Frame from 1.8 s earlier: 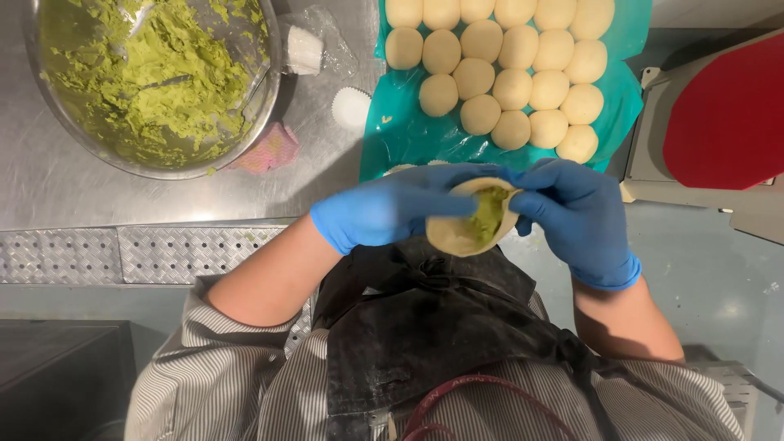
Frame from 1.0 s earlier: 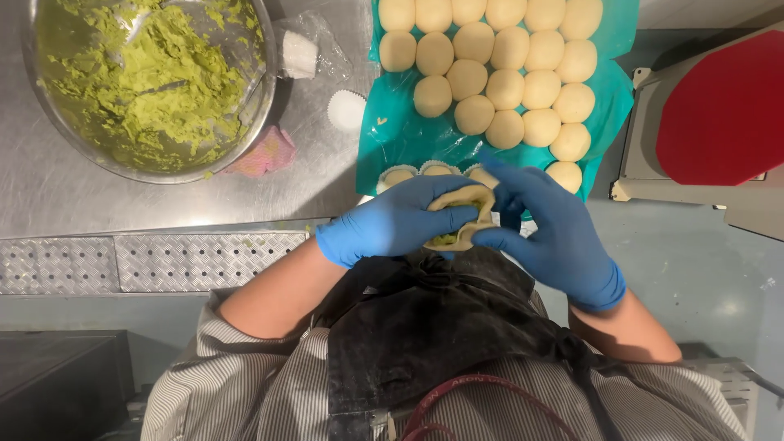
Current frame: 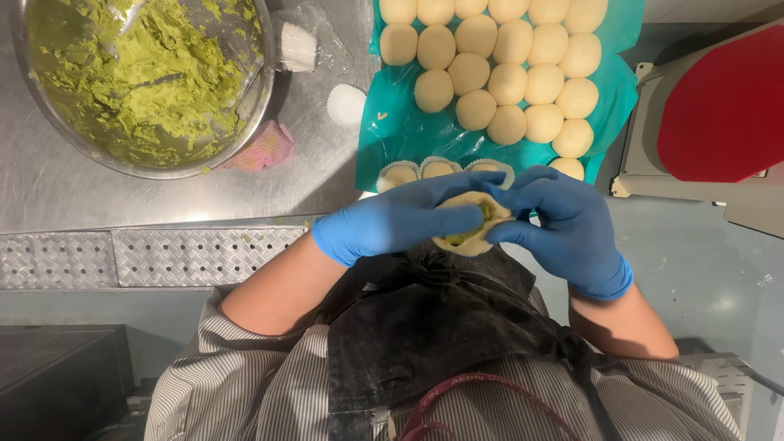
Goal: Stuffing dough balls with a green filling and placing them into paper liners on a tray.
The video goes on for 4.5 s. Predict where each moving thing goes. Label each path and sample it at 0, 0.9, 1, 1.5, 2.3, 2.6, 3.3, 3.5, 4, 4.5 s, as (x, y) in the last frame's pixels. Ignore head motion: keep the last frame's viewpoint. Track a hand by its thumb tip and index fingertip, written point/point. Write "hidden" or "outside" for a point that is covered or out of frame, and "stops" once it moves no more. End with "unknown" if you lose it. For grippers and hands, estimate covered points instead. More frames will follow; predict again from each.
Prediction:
dough ball with green filling: (472, 223) (484, 207) (478, 195) (477, 212) (483, 194) (480, 200) (481, 203) (479, 225) (467, 243) (453, 241)
left hand: (474, 210)/(500, 184) (486, 192)/(511, 169) (485, 185)/(514, 162) (476, 192)/(506, 163) (488, 191)/(507, 159) (483, 199)/(512, 180) (466, 187)/(507, 144) (478, 182)/(514, 173) (503, 167)/(526, 170) (441, 132)/(540, 160)
right hand: (490, 233)/(501, 205) (512, 201)/(525, 195) (502, 204)/(514, 192) (498, 211)/(509, 194) (499, 210)/(514, 184) (482, 227)/(491, 210) (483, 223)/(502, 195) (475, 248)/(500, 231) (472, 263)/(480, 226) (469, 231)/(475, 215)

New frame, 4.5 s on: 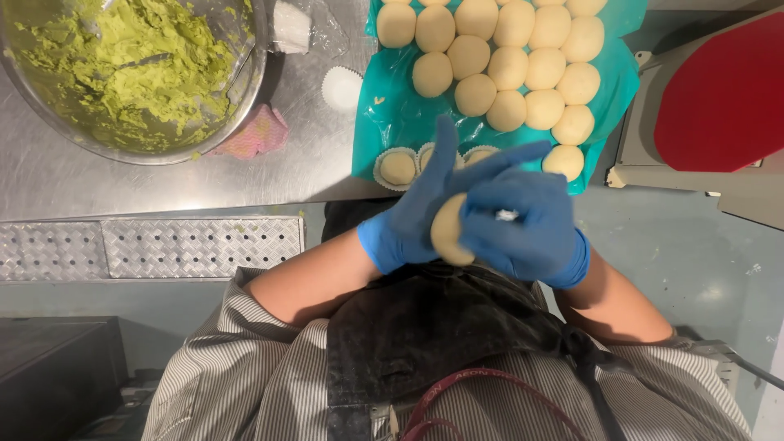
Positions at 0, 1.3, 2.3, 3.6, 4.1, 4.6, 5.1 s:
dough ball with green filling: (454, 229) (557, 170) (561, 163) (544, 154) (520, 175) (534, 165) (527, 154)
white paper liner: (342, 88) (342, 88) (349, 84) (322, 69) (497, 150) (500, 136) (528, 138)
left hand: (443, 118)/(543, 147) (267, 142)/(258, 129) (373, 111)/(358, 91) (349, 93)/(334, 97) (507, 177)/(491, 98) (499, 130)/(516, 101) (509, 113)/(532, 120)
right hand: (471, 219)/(476, 203) (575, 137)/(575, 146) (600, 103)/(586, 144) (565, 129)/(529, 108) (520, 145)/(516, 147) (539, 173)/(530, 134) (532, 148)/(541, 122)

